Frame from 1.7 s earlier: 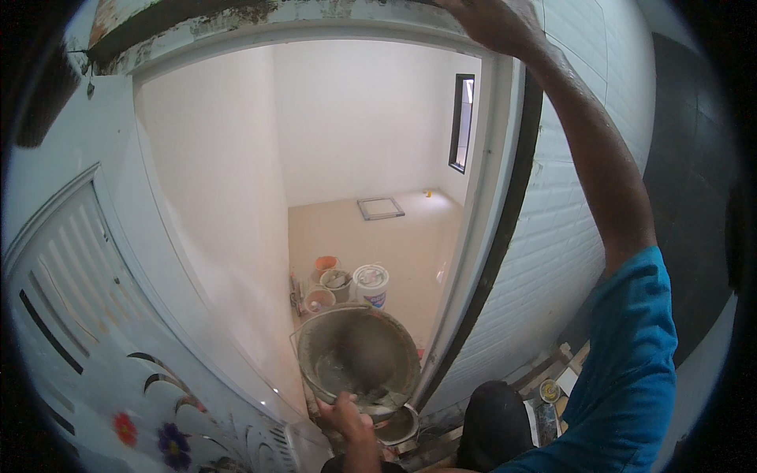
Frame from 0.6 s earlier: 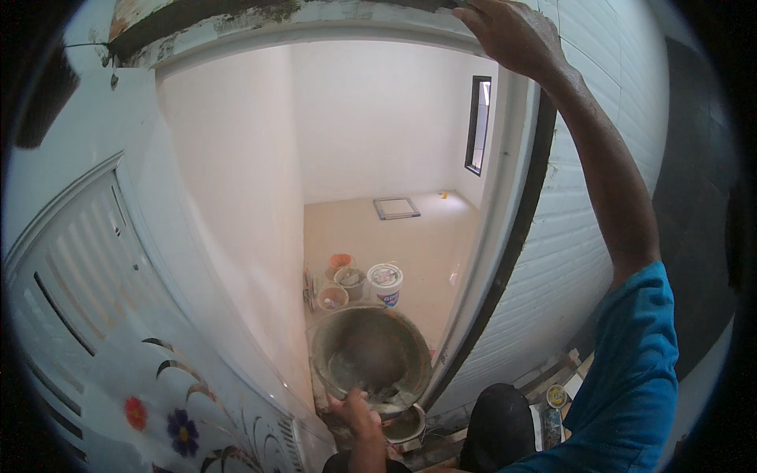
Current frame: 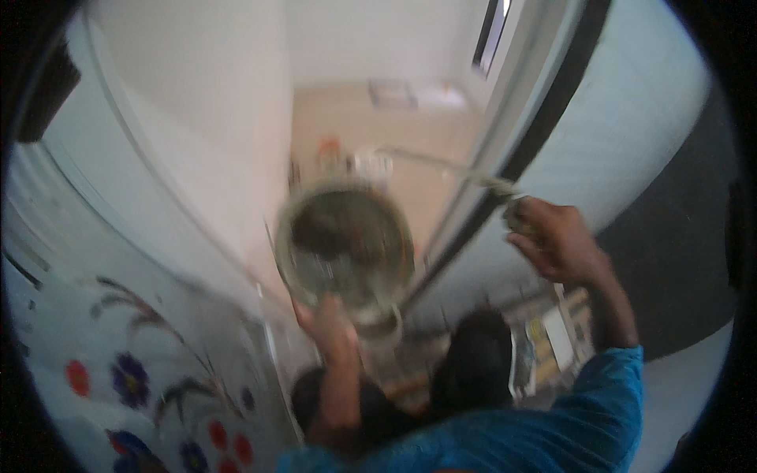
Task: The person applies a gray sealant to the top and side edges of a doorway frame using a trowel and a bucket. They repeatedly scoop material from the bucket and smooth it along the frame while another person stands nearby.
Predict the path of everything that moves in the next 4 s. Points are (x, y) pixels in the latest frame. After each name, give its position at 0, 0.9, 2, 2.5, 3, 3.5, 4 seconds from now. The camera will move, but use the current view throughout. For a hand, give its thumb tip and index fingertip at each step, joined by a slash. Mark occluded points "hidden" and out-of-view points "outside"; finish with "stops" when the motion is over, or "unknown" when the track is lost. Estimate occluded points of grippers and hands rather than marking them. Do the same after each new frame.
cement-coated bucket with wire handle: (344, 248) (341, 240) (316, 252) (307, 249) (315, 239) (327, 247) (329, 248)
wooden-handled trowel: (473, 176) (407, 292) (410, 290) (403, 280) (453, 200) outside hidden
left hand: (329, 293)/(296, 278) (324, 293)/(298, 270) (312, 298)/(276, 280) (328, 313)/(274, 300) (309, 304)/(277, 297) (311, 299)/(280, 278) (313, 302)/(281, 277)
right hand: (514, 240)/(513, 216) (414, 292)/(414, 308) (434, 309)/(433, 322) (430, 306)/(441, 320) (485, 220)/(486, 205) outside unknown

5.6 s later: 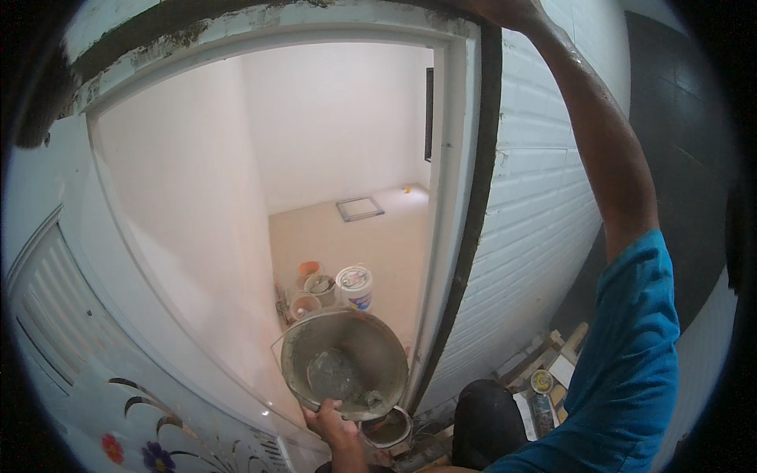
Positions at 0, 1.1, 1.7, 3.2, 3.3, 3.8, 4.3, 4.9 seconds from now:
cement-coated bucket with wire handle: (344, 363) (305, 353) (326, 359) (343, 361) (351, 357) (365, 323) (368, 328) (361, 326)
wooden-handled trowel: hidden (369, 388) (465, 135) (476, 9) (480, 13) (470, 5) outside outside
left hand: (336, 405)/(301, 386) (337, 415)/(296, 401) (320, 402)/(281, 393) (336, 400)/(306, 385) (341, 393)/(312, 382) (354, 361)/(325, 353) stops
right hand: outside (407, 398)/(400, 385) (485, 167)/(492, 151) (488, 12)/(495, 14) (489, 18)/(493, 17) (499, 3)/(503, 5) outside (435, 9)/(441, 3)

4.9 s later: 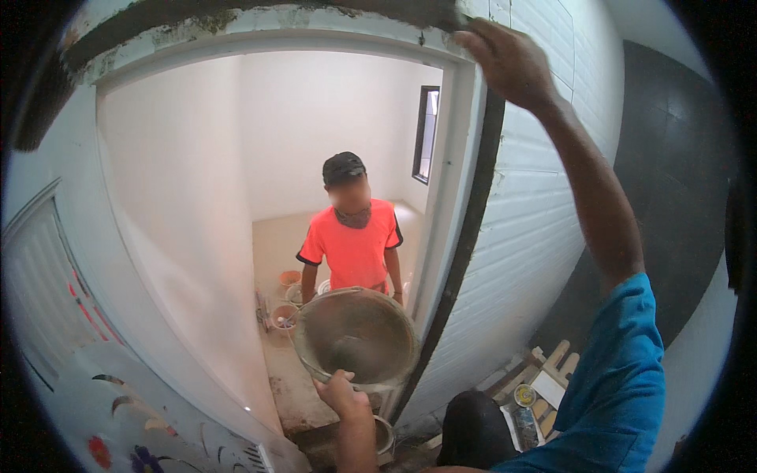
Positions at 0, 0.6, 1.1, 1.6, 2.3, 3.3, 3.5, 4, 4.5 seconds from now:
cement-coated bucket with wire handle: (356, 339) (348, 345) (345, 348) (344, 351) (337, 328) (330, 330) (343, 329) (292, 328) (276, 338)
wooden-handled trowel: (444, 15) (310, 9) (435, 21) (496, 39) (399, 326) (367, 325) (364, 361) (352, 349) (380, 342)
left hand: (347, 374)/(316, 360) (340, 376)/(308, 362) (336, 384)/(306, 372) (333, 384)/(302, 372) (335, 379)/(295, 360) (314, 385)/(283, 353) (319, 384)/(291, 351) (290, 369)/(252, 354) (280, 379)/(240, 368)
right hand: (464, 35)/(467, 29) (334, 1)/(361, 22) (456, 28)/(470, 39) (515, 49)/(519, 51) (414, 343)/(414, 345) (381, 344)/(382, 334) (369, 354)/(365, 371) (396, 381)/(389, 358) (415, 377)/(406, 376)

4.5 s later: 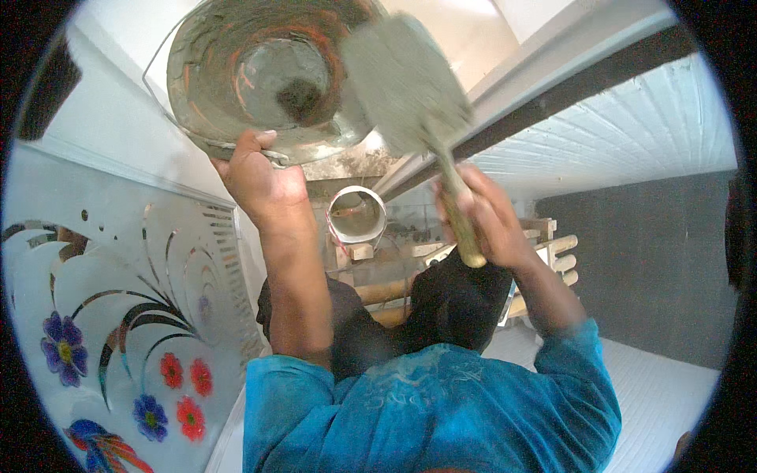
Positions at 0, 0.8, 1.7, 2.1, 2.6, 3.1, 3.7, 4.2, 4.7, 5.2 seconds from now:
cement-coated bucket with wire handle: (277, 73) (297, 64) (358, 88) (358, 90) (369, 93) (365, 88) (362, 80) (355, 80) (335, 82) (335, 88)
left hand: (265, 134)/(217, 115) (322, 159)/(244, 145) (327, 143)/(283, 119) (325, 139)/(284, 114) (333, 132)/(298, 105) (325, 128)/(294, 111) (326, 129)/(293, 97) (319, 127)/(287, 104) (304, 129)/(270, 109) (302, 132)/(265, 112)
right hand: (451, 191)/(436, 179) (456, 203)/(463, 185) unknown

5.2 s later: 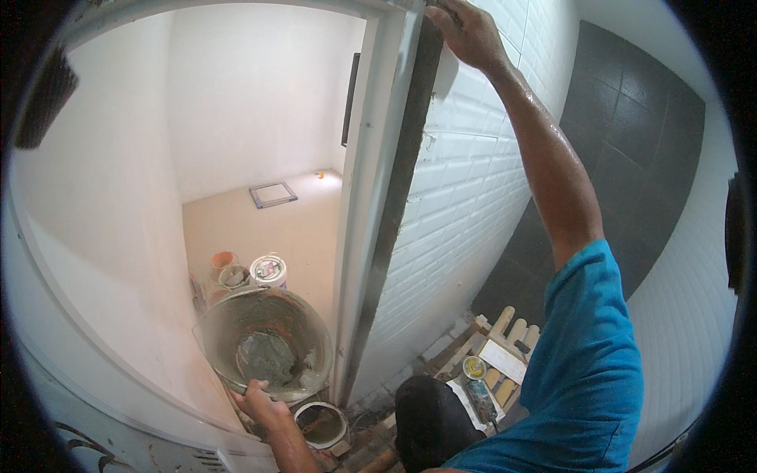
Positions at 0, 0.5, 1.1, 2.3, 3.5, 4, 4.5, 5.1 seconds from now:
cement-coated bucket with wire handle: (265, 345) (267, 346) (271, 347) (263, 346) (247, 350) (232, 340) (235, 363) (249, 361)
wooden-handled trowel: (435, 5) hidden hidden (446, 7) (316, 353) (345, 375) (327, 384) (344, 240)
left hand: (260, 384)/(226, 375) (261, 384)/(227, 376) (262, 385)/(229, 375) (256, 386)/(221, 379) (257, 393)/(229, 386) (252, 387)/(215, 386) (273, 403)/(238, 413) (262, 399)/(231, 395)
right hand: (433, 9)/(440, 11) outside outside/(469, 4) (438, 24)/(441, 25) (345, 364)/(350, 376) (386, 383)/(382, 370) (358, 391)/(354, 380) (379, 251)/(375, 242)

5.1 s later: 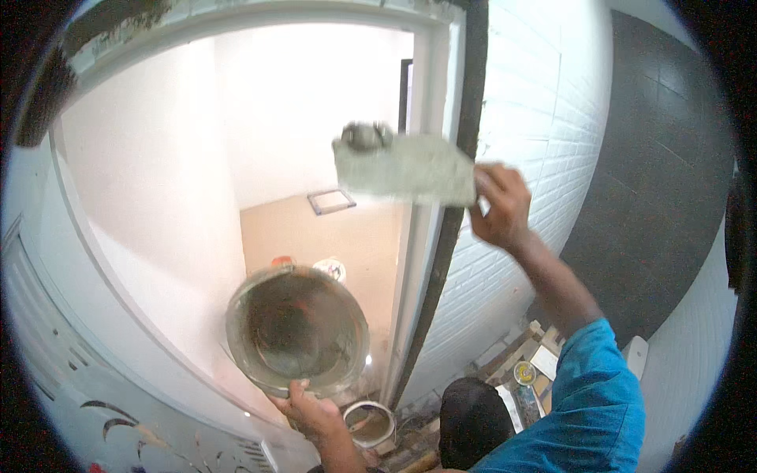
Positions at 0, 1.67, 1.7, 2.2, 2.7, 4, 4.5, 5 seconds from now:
wooden-handled trowel: (428, 171) outside outside outside outside outside outside outside
left hand: (307, 379)/(268, 373) (288, 368)/(259, 357) (288, 368)/(259, 356) (288, 364)/(255, 350) (287, 365)/(254, 353) (292, 367)/(265, 356) stops
right hand: (466, 187)/(464, 171) outside outside outside (442, 3)/outside outside outside outside

